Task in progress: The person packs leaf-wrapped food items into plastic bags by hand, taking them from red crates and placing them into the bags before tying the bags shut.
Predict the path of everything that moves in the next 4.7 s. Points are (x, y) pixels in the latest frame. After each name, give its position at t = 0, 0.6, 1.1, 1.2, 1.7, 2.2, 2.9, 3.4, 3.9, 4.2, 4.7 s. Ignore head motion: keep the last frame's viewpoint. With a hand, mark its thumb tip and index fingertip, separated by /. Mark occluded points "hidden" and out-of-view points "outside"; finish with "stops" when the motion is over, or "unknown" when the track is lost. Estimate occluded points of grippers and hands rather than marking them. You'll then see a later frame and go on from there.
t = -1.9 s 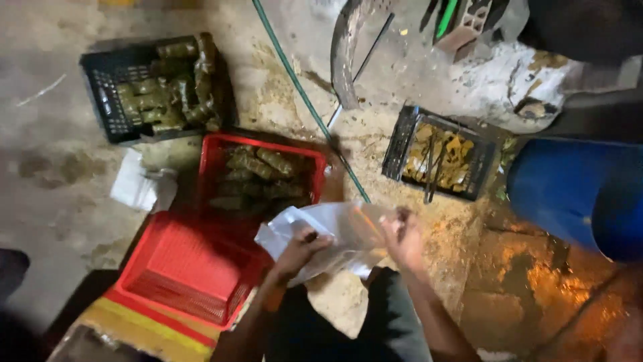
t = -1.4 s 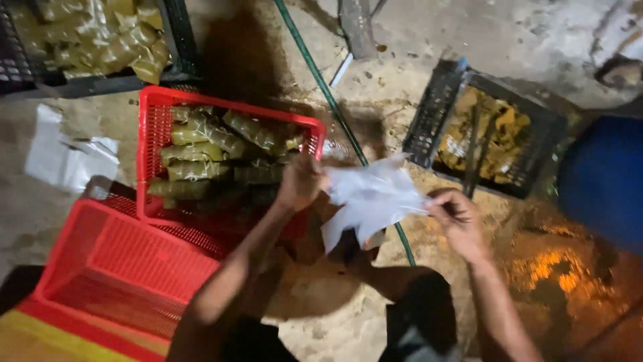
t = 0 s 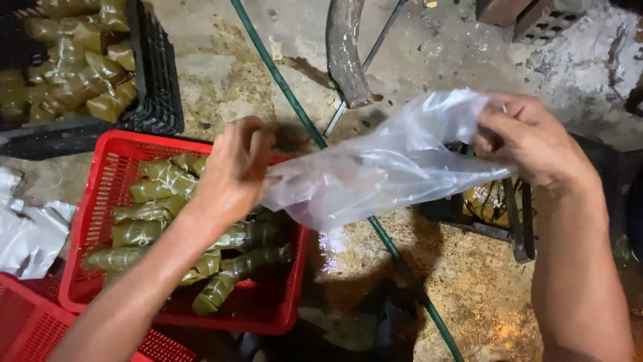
clear plastic bag: (377, 166) (375, 211) (366, 259) (356, 261) (357, 249) (375, 238) (368, 261) (376, 249) (370, 246) (368, 229) (365, 229)
leaf-wrapped roll: (186, 125) (186, 125) (216, 185) (222, 183) (260, 215) (359, 250) (349, 255) (348, 263) (336, 274) (335, 251) (328, 251)
left hand: (272, 137)/(270, 150) (351, 253)/(339, 190) (225, 214)/(247, 183) (235, 197)/(255, 175) (297, 240)/(291, 212) (381, 255)/(384, 247) (390, 283)/(378, 278) (365, 277)/(360, 273) (338, 294)/(349, 281) (347, 258)/(352, 253) (232, 244)/(253, 231)
right hand: (480, 117)/(479, 133) (443, 171)/(441, 137) (399, 170)/(390, 166) (379, 177)/(371, 175) (380, 173)/(380, 183) (405, 173)/(404, 183) (397, 211)/(383, 213) (412, 222)/(410, 221) (413, 207)/(409, 207) (412, 191)/(410, 186) (407, 192)/(407, 189)

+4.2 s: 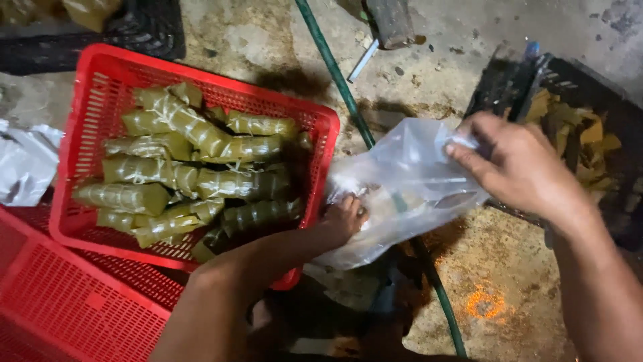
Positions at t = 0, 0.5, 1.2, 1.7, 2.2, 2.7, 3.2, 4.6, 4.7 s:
clear plastic bag: (397, 193) (393, 193) (409, 195) (393, 200) (392, 193) (398, 191) (393, 193) (386, 192) (383, 192)
leaf-wrapped roll: (241, 184) (244, 184) (397, 202) (369, 197) (366, 197) hidden hidden hidden hidden
leaf-wrapped roll: (189, 121) (189, 121) (189, 121) (189, 121) (188, 127) (378, 191) (383, 189) hidden hidden
leaf-wrapped roll: (246, 149) (246, 149) (246, 149) (246, 149) (246, 149) (246, 149) (246, 149) (375, 193) (375, 193)
left hand: (357, 219)/(362, 214) (237, 193)/(262, 181) (393, 218)/(400, 186) (374, 206)/(383, 190) (197, 160)/(217, 124) (385, 222)/(396, 184) (381, 190)/(386, 181) (371, 210)/(379, 204) (390, 210)/(371, 200)
right hand: (460, 155)/(457, 149) (454, 154)/(454, 151) (470, 151)/(467, 156) (439, 165)/(437, 171) (453, 154)/(450, 161) (447, 139)/(443, 150) (442, 143)/(440, 148) (419, 134)/(414, 134) (413, 143)/(407, 143)

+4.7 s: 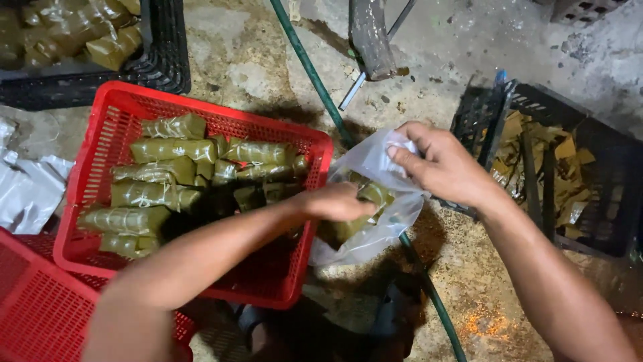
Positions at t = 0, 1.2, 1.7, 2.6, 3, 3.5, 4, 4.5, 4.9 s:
clear plastic bag: (370, 199) (374, 190) (384, 182) (381, 189) (385, 185) (377, 184) (377, 182) (386, 186) (384, 186)
leaf-wrapped roll: (364, 203) (368, 187) (368, 187) hidden hidden hidden hidden hidden hidden
leaf-wrapped roll: hidden (265, 228) (349, 201) (384, 179) (380, 179) (376, 174) (376, 174) hidden hidden
leaf-wrapped roll: (259, 153) (259, 153) (259, 153) (259, 153) (259, 153) (261, 156) (255, 158) (377, 175) (350, 217)
left hand: (379, 218)/(361, 213) (270, 255)/(271, 217) (338, 237)/(330, 206) (390, 191)/(385, 159) (391, 212)/(400, 176) (280, 175)/(269, 142) (260, 169)/(250, 146) (384, 199)/(369, 162) (357, 227)/(355, 224)
right hand: (393, 153)/(388, 154) (410, 137)/(411, 144) (410, 124)/(409, 123) (408, 137)/(406, 137) (405, 127)/(403, 124) (416, 133)/(413, 135) (419, 124)/(417, 124) (424, 128)/(425, 129) (427, 132)/(426, 133)

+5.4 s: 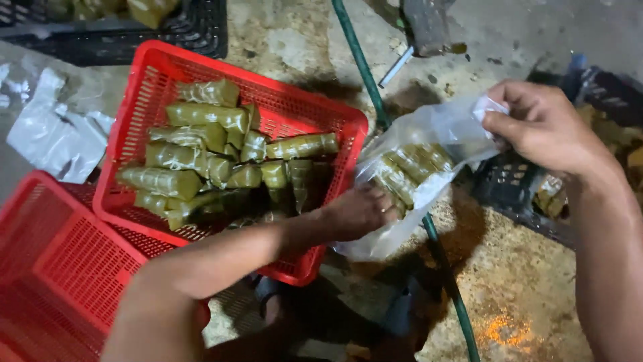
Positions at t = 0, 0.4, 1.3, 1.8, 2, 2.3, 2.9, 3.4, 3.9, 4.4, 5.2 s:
leaf-wrapped roll: (276, 183) (284, 178) (441, 172) (420, 169) (420, 169) (420, 169) (420, 169) (420, 169) hidden hidden hidden
leaf-wrapped roll: (301, 146) (301, 146) (301, 146) (301, 146) (301, 146) (301, 146) (307, 144) (333, 141) (418, 160) (421, 169) (421, 169)
left hand: (381, 213)/(388, 213) (308, 208)/(319, 168) (445, 176)/(460, 152) (432, 161)/(446, 149) (402, 169)/(418, 147) (407, 157)/(424, 144) (315, 161)/(304, 135) (337, 169)/(336, 136) (417, 154)/(427, 146) (406, 159)/(421, 143) (395, 213)/(415, 196)
right hand: (485, 117)/(480, 119) (489, 126)/(482, 126) (490, 117)/(487, 115) (485, 126)/(480, 124) (480, 130)/(476, 128) (483, 136)/(477, 132) (472, 125)/(468, 122) (473, 118)/(469, 115) (470, 113)/(468, 113) (459, 116)/(458, 115) (475, 118)/(471, 115)

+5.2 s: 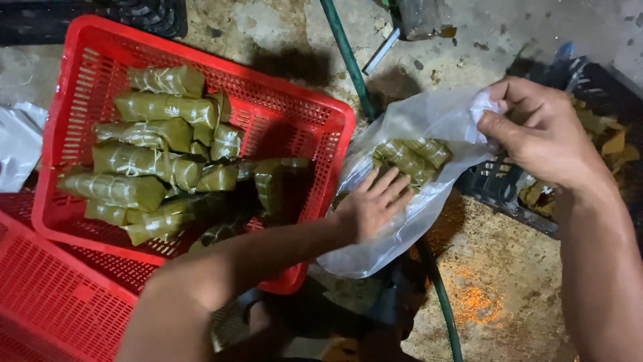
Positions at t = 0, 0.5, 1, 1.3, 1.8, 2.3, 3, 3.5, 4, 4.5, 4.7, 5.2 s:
clear plastic bag: (400, 183) (400, 186) (398, 177) (395, 177) (404, 168) (402, 176) (400, 182) (394, 189) (408, 175) (417, 175) (419, 179) (424, 186)
leaf-wrapped roll: (270, 193) (270, 193) (270, 193) (270, 193) (270, 193) (270, 193) (270, 193) (273, 210) (413, 229) (429, 182) (449, 179) (410, 179)
left hand: (387, 216)/(409, 197) (401, 208)/(415, 183) (432, 126)/(432, 132) (418, 153)/(425, 153) (347, 245)/(367, 224) (343, 250)/(359, 234) (325, 183)/(324, 201) (296, 227)/(280, 187) (422, 254)/(432, 202) (455, 177)/(457, 174) (426, 193)/(470, 160) (406, 215)/(425, 182)
right hand: (482, 121)/(477, 117) (488, 128)/(483, 123) (482, 123)/(478, 117) (488, 131)/(481, 120) (492, 166)/(482, 147) (484, 178)/(470, 163) (492, 140)/(492, 127) (486, 146)/(479, 137) (493, 135)/(488, 129) (497, 146)/(490, 141) (501, 150)/(492, 143) (500, 139)/(494, 133)

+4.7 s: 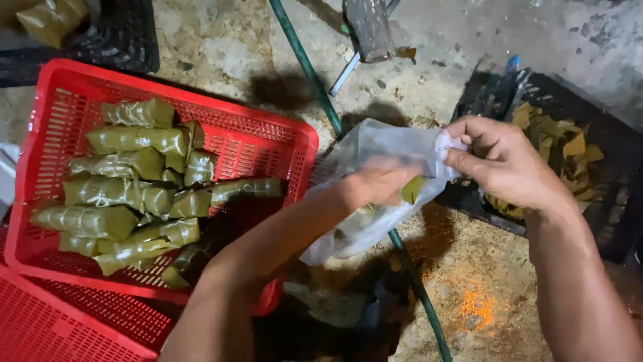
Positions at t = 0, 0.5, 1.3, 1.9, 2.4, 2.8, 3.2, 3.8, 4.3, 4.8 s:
clear plastic bag: (374, 189) (378, 196) (369, 196) (374, 195) (382, 183) (382, 186) (370, 197) (356, 200) (356, 205) (360, 206)
leaf-wrapped roll: (400, 187) (382, 190) (364, 189) hidden hidden hidden hidden hidden hidden hidden
leaf-wrapped roll: (246, 189) (246, 189) (248, 192) (391, 211) (397, 186) (390, 173) (368, 183) stops
left hand: (382, 202)/(417, 168) (380, 226)/(397, 192) (223, 206)/(247, 176) (374, 215)/(382, 191) (404, 170)/(408, 157) (388, 179)/(385, 163) (323, 276)/(318, 276) (328, 238)/(330, 241) (344, 219)/(357, 194) (336, 242)/(346, 219)
right hand: (444, 157)/(436, 151) (442, 147)/(435, 141) (431, 130)/(429, 122) (424, 133)/(420, 129) (434, 138)/(429, 134) (440, 137)/(434, 134) (433, 156)/(428, 154) (432, 162)/(422, 157) (422, 158)/(416, 157) (423, 158)/(418, 156)

